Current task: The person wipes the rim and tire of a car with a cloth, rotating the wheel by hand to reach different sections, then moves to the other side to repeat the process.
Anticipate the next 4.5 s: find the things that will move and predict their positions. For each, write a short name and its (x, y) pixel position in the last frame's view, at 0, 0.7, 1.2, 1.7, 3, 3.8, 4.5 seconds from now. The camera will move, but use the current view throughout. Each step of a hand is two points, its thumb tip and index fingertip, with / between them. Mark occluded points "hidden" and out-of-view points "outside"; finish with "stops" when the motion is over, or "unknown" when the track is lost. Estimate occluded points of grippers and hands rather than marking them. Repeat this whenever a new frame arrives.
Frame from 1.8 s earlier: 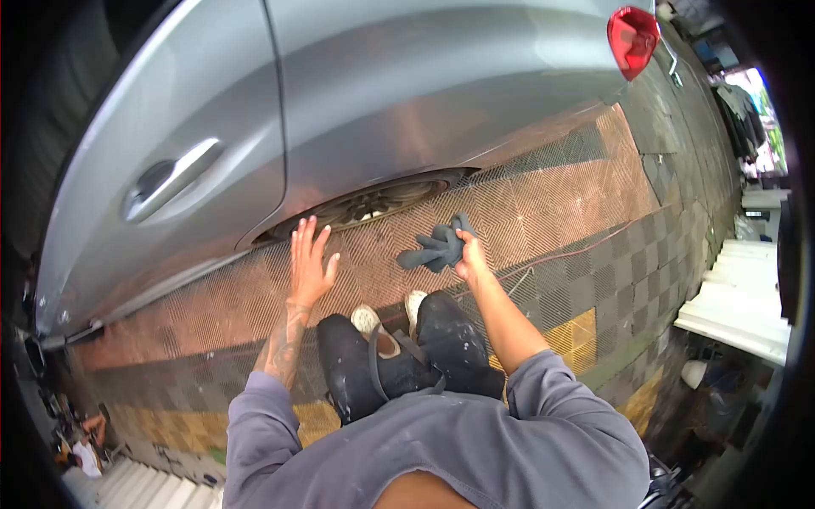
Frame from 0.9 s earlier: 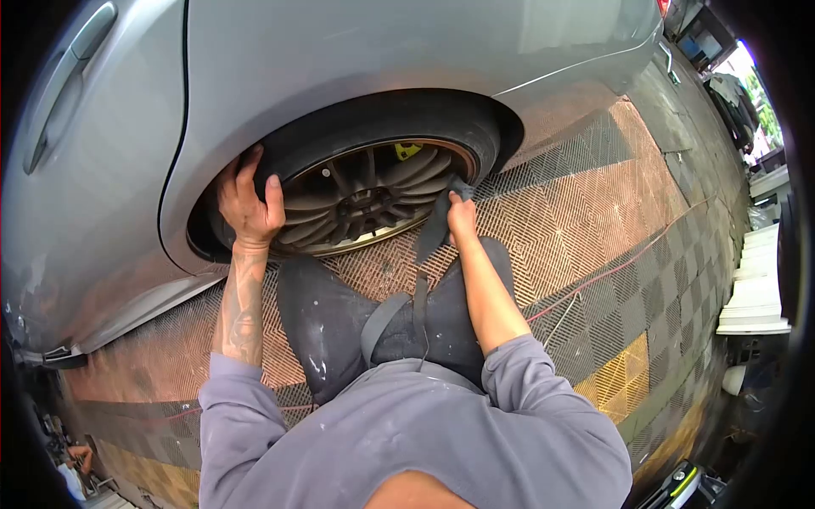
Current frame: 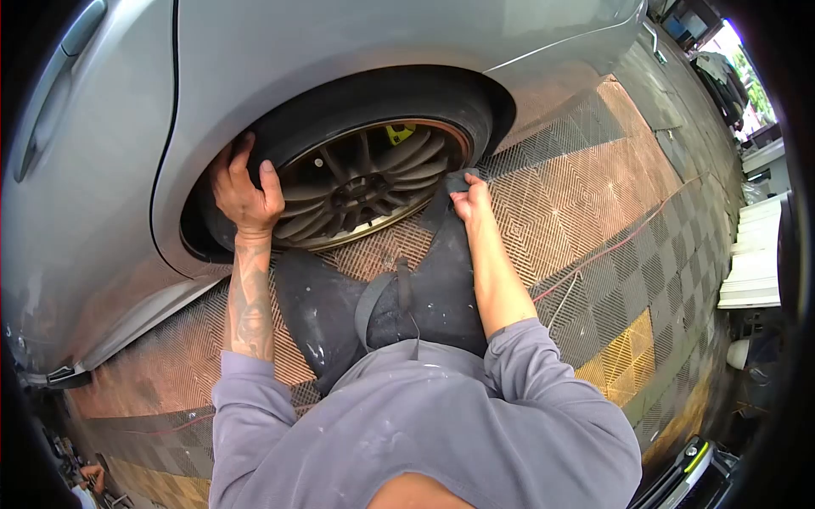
dark gray cloth: (447, 197) (453, 183) (315, 183) (286, 257) (409, 229) (441, 200) (437, 192)
right hand: (464, 168)/(458, 166) (465, 158)/(460, 164) (322, 162)/(316, 163) (278, 250)/(292, 258) (453, 179)/(449, 174) (461, 162)/(457, 169) (447, 152)/(443, 159)

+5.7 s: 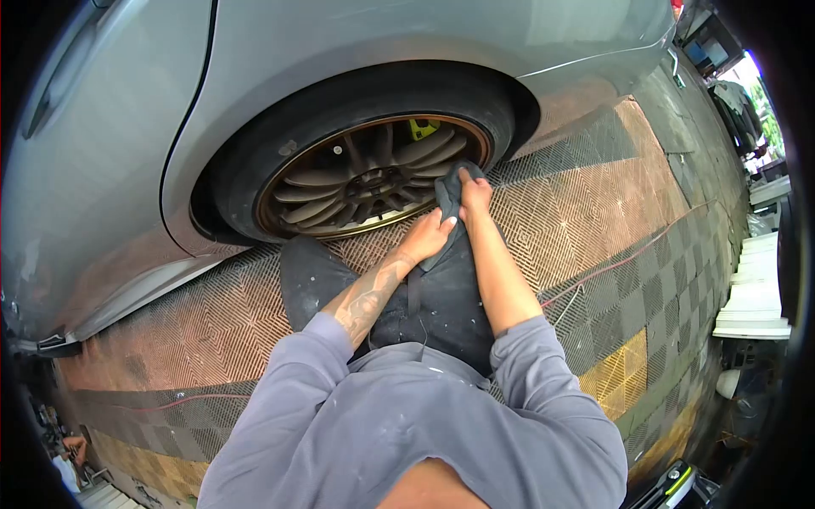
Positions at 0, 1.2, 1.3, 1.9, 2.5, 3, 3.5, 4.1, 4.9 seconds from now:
dark gray cloth: (448, 200) (444, 205) (447, 202) (437, 214) (441, 200) (436, 198) (435, 199) (437, 191) (397, 203)
left hand: (455, 217)/(443, 212) (434, 239)/(424, 227) (447, 232)/(434, 217) (444, 241)/(435, 223) (437, 233)/(430, 216) (428, 232)/(420, 214) (418, 234)/(408, 213) (431, 235)/(422, 215) (408, 236)/(396, 213)
right hand: (462, 167)/(459, 172) (464, 160)/(463, 172) (461, 164)/(461, 176) (446, 159)/(447, 174) (466, 153)/(458, 153) (456, 150)/(453, 140) (457, 152)/(464, 143) (449, 148)/(450, 150) (393, 145)/(385, 138)

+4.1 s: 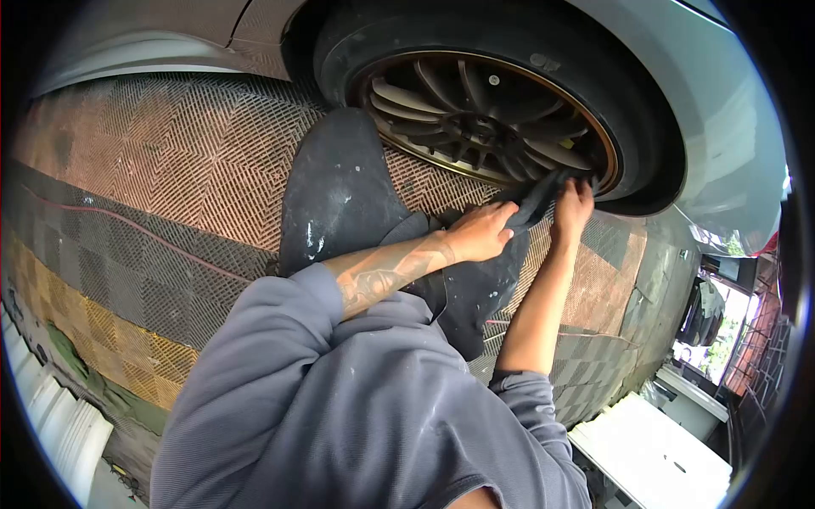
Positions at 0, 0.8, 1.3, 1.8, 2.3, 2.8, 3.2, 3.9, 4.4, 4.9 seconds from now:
dark gray cloth: (537, 199) (528, 190) (525, 188) (532, 195) (497, 183) (549, 186) (517, 173) (472, 128) (483, 175) (506, 192)
left hand: (510, 229)/(513, 205) (509, 222)/(511, 193) (504, 231)/(504, 198) (510, 227)/(511, 193) (487, 221)/(488, 196) (496, 209)/(498, 189) (468, 190)/(468, 167) (432, 197)/(431, 181) (476, 205)/(478, 184) (433, 173)/(443, 168)
right hand: (571, 177)/(567, 177) (576, 152)/(576, 141) (557, 144)/(555, 140) (554, 177)/(569, 169) (524, 151)/(522, 142) (578, 144)/(589, 124) (546, 119)/(564, 96) (462, 106)/(469, 107) (515, 141)/(520, 118) (523, 200)/(525, 183)

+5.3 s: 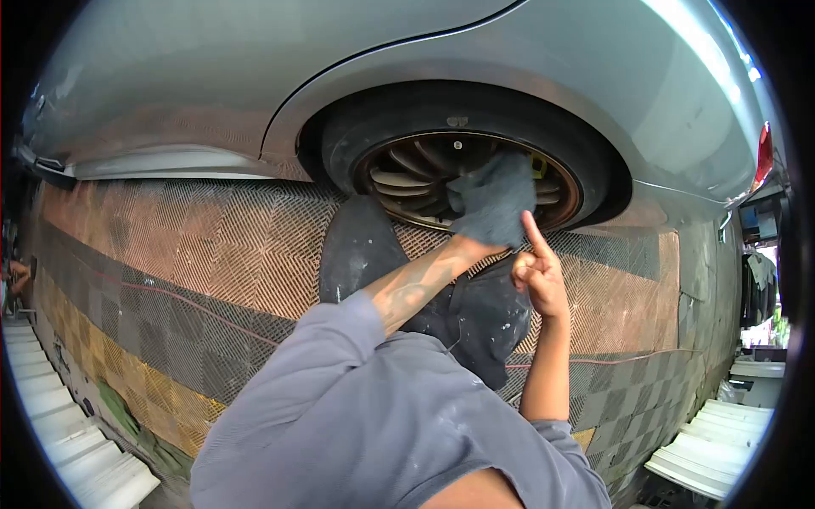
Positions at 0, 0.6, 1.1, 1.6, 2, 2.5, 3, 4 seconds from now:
dark gray cloth: (493, 200) (469, 212) (464, 184) (470, 200) (414, 185) (408, 181) (408, 204) (422, 213)
left hand: (507, 239)/(507, 213) (479, 242)/(482, 231) (478, 221)/(477, 225) (490, 174)/(482, 174) (381, 159)/(401, 154) (401, 164)/(402, 160) (417, 198)/(417, 193) (384, 184)/(402, 184)
right hand: (522, 270)/(527, 214) (478, 266)/(477, 254) (462, 236)/(454, 238) (464, 230)/(459, 241) (441, 227)/(434, 234) (423, 225)/(412, 232) (406, 239)/(410, 249) (405, 168)/(401, 174)

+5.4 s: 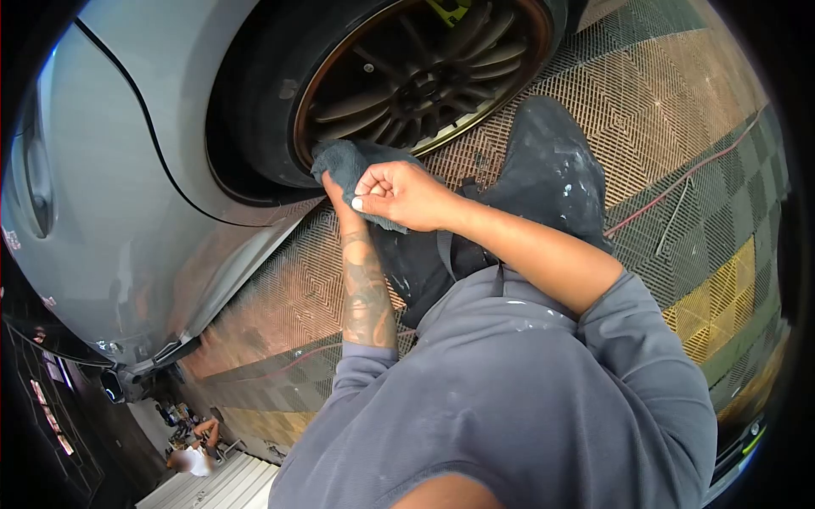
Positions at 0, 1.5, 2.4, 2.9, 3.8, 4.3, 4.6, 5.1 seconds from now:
dark gray cloth: (346, 172) (360, 174) (386, 168) (372, 159) (373, 173) (397, 139) (395, 144) (424, 127)
left hand: (322, 169)/(334, 158) (326, 171)/(330, 153) (278, 192)/(273, 177) (278, 123)/(241, 110) (269, 125)/(228, 118) (268, 127)/(227, 119) stops
right hand: (357, 203)/(362, 200) (318, 140)/(313, 146) (340, 172)/(338, 165) (348, 180)/(338, 153) (386, 160)/(374, 123) (391, 112)/(382, 98) (390, 104)/(383, 100) (419, 68)/(413, 70)

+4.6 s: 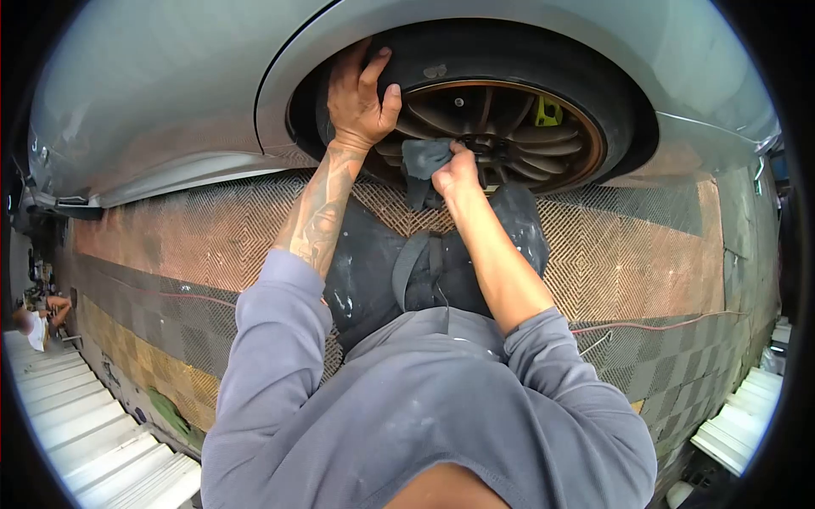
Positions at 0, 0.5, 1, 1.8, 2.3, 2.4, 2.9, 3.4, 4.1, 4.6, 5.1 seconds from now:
dark gray cloth: (424, 165) (465, 169) (426, 216) (454, 162) (417, 164) (417, 165) (432, 162) (428, 167) (428, 179) (427, 169) (396, 174)
left hand: (399, 80)/(387, 47) (399, 81)/(389, 47) (334, 140)/(325, 125) (462, 162)/(456, 160) (437, 149)/(432, 142) (448, 134)/(442, 134) (428, 165)/(424, 161) (456, 156)/(454, 156) (460, 146)/(458, 143) (449, 128)/(440, 130) (396, 147)/(396, 157)
right hand: (446, 136)/(442, 130) (496, 131)/(491, 128) (415, 172)/(411, 158) (493, 240)/(490, 220) (532, 126)/(530, 102) (530, 126)/(530, 112) (519, 135)/(524, 120) (515, 138)/(505, 119) (523, 138)/(514, 119) (519, 137)/(510, 118) (507, 141)/(498, 121)

